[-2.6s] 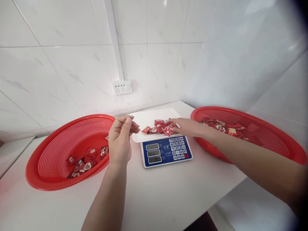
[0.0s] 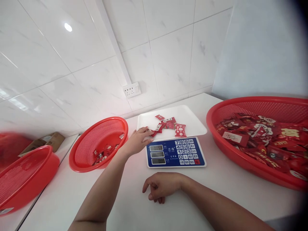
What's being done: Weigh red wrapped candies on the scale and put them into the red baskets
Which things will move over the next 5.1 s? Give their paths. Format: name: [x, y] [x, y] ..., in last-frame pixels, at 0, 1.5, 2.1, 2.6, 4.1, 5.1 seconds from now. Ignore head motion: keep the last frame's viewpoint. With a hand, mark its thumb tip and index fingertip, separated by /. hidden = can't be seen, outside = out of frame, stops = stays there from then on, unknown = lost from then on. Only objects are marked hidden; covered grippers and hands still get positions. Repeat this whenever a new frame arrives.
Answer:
dark red candy with white emblem: [152, 133] [147, 130] hidden hidden [145, 132] [145, 132]
left hand: [153, 138]/[155, 133] [149, 135]/[149, 128] [161, 127]/[161, 123] [169, 133]/[169, 129] [125, 126]/[130, 116] [91, 131]/[98, 121]

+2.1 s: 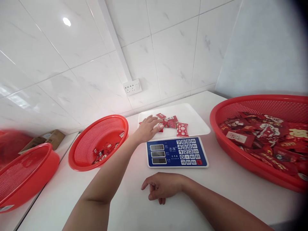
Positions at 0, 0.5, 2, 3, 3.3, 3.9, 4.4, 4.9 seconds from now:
left hand: [162, 126]/[163, 122] [170, 133]/[170, 128] [124, 125]/[131, 115] [89, 131]/[96, 121] [94, 131]/[99, 121] [99, 130]/[104, 120] [112, 128]/[115, 118] [149, 133]/[147, 122]
right hand: [151, 201]/[141, 193] [150, 201]/[141, 193] [150, 198]/[141, 192] [150, 196]/[143, 192] stops

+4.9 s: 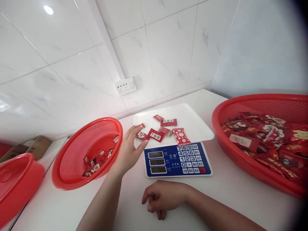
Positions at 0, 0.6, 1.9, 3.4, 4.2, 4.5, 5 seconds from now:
red perforated plastic basket: hidden hidden hidden [46, 165] [96, 151] stops
red candy packet with white label: [155, 135] [155, 135] [155, 135] [155, 135] [155, 135] [155, 135] [163, 136]
dark red candy with white emblem: [142, 135] [147, 133] [92, 157] stops
left hand: [146, 140]/[143, 127] [158, 136]/[151, 122] [148, 143]/[144, 125] [97, 138]/[88, 132] [163, 137]/[157, 124] [149, 131]/[153, 132] [163, 142]/[161, 137]
right hand: [148, 213]/[141, 209] [150, 213]/[141, 208] [150, 213]/[139, 204] stops

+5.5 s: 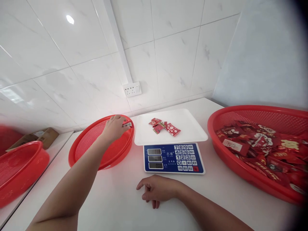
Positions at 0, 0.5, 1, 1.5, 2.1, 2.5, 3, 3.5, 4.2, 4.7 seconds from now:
red candy packet with white dots: [172, 130] [171, 129] [146, 114] [102, 151] stops
red candy packet with white label: [127, 125] [125, 135] stops
bunch of small red candies: [157, 124] [157, 124] [157, 124] [153, 125] [147, 120] [105, 154] stops
handful of red and orange candies: hidden hidden hidden hidden hidden hidden hidden [277, 160] [304, 127] [181, 124]
left hand: [132, 126]/[130, 123] [156, 137]/[158, 136] [151, 162]/[154, 161] [144, 162]/[149, 163] [145, 163]/[151, 163] [144, 159]/[148, 157] [151, 160]/[154, 157] [166, 150]/[168, 150] [162, 148]/[164, 148] [179, 185]/[188, 177]
right hand: [145, 199]/[136, 192] [170, 133]/[168, 129] [152, 116]/[149, 109] [146, 127]/[150, 123] [140, 111]/[143, 118] [107, 117]/[112, 116] [257, 151]/[256, 133] [277, 174]/[264, 161] [271, 126]/[277, 126] [171, 118]/[175, 119]

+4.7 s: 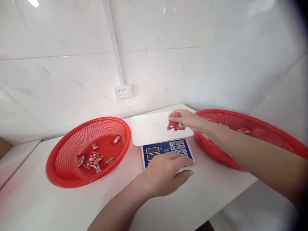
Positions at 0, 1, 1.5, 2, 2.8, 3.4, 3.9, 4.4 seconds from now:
handful of red and orange candies: [176, 123] [157, 130] stops
dark red wrapped candy: hidden hidden hidden [237, 130] [169, 123] hidden hidden hidden
left hand: [189, 171]/[193, 164] [139, 140]/[138, 136] [142, 141]/[140, 135] [142, 140]/[139, 133] [142, 141]/[140, 134] [144, 141]/[141, 134] stops
right hand: [167, 118]/[170, 119] [209, 132]/[210, 132] unknown

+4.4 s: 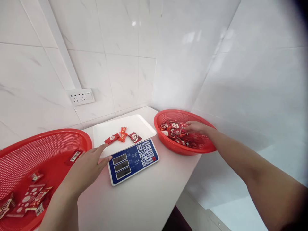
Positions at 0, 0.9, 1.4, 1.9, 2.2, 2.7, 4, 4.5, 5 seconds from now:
flat red candy packet: hidden hidden hidden [183, 124] [184, 124] [157, 120] [134, 131] stops
left hand: [108, 154]/[107, 145] [111, 156]/[110, 145] [111, 150]/[108, 143] [111, 150]/[109, 143] [110, 150]/[107, 142] [110, 151]/[108, 143] [116, 155]/[114, 144] [114, 154]/[113, 143] [123, 158]/[123, 146]

